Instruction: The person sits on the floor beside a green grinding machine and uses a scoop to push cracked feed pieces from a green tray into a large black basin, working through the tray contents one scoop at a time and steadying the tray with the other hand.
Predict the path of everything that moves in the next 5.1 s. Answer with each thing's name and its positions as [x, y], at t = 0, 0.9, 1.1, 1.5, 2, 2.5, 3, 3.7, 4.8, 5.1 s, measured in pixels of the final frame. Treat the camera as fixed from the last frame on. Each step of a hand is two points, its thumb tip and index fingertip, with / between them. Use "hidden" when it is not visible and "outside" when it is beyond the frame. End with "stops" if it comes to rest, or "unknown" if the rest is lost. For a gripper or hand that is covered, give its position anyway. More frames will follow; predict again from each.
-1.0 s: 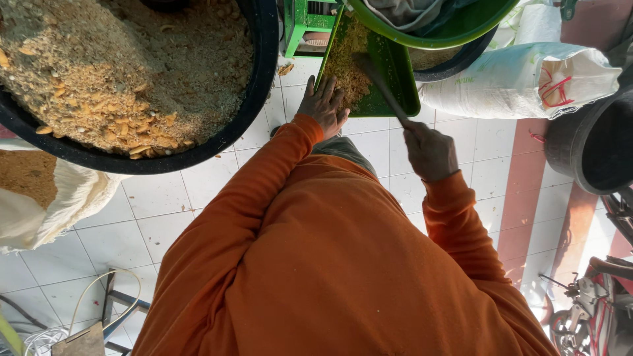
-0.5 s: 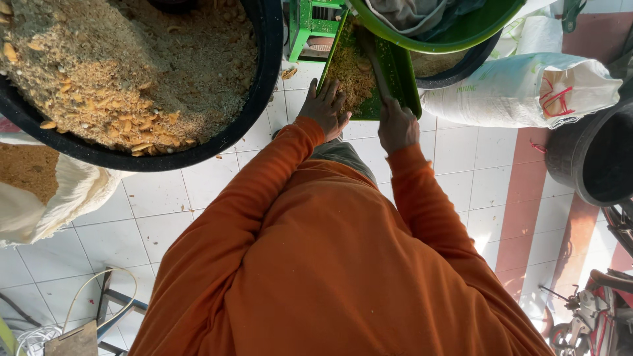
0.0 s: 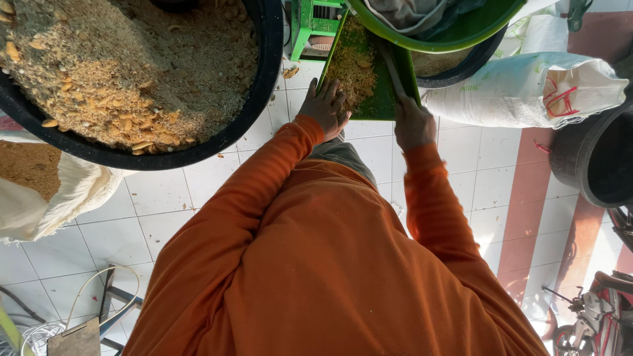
long-handled dark scoop: [392, 69] [365, 68] [379, 63] [383, 80] [382, 66] [369, 73] [393, 84] [391, 84] [374, 113] [363, 89]
left hand: [347, 113]/[341, 93] [348, 114]/[342, 92] [347, 114]/[339, 92] [349, 115]/[342, 91] [339, 120]/[334, 96] [339, 120]/[333, 93] [337, 125]/[327, 99] [344, 121]/[333, 91] [346, 124]/[330, 94] [344, 123]/[328, 94]
right hand: [398, 100]/[401, 91] [371, 96]/[373, 89] [380, 93]/[383, 84] [394, 121]/[396, 112] [383, 90]/[385, 80] [373, 98]/[375, 89] [396, 115]/[399, 107] [395, 115]/[396, 109] [399, 148]/[402, 137] [377, 127]/[379, 116]

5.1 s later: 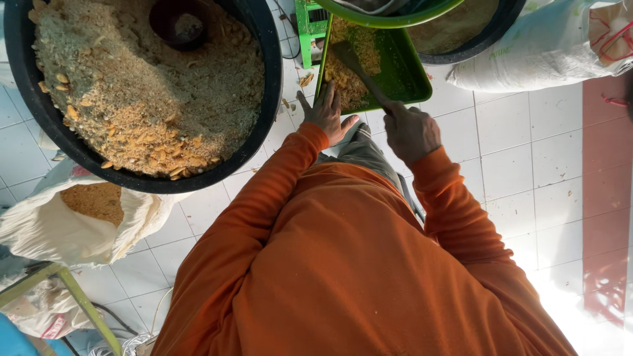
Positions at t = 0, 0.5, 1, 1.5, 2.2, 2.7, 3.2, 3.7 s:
long-handled dark scoop: [364, 77] [363, 56] [385, 53] [363, 66] [363, 54] [387, 54] [365, 90] [373, 59]
left hand: [356, 116]/[337, 91] [358, 109]/[336, 89] [363, 90]/[345, 71] [353, 111]/[339, 91] [356, 103]/[339, 82] [353, 106]/[340, 88] [354, 114]/[342, 97] [353, 117]/[341, 97]
right hand: [385, 113]/[386, 102] [374, 91]/[374, 79] [390, 85]/[393, 69] [382, 107]/[383, 96] [374, 90]/[374, 76] [395, 85]/[397, 72] [391, 122]/[390, 111] [378, 93]/[381, 82]

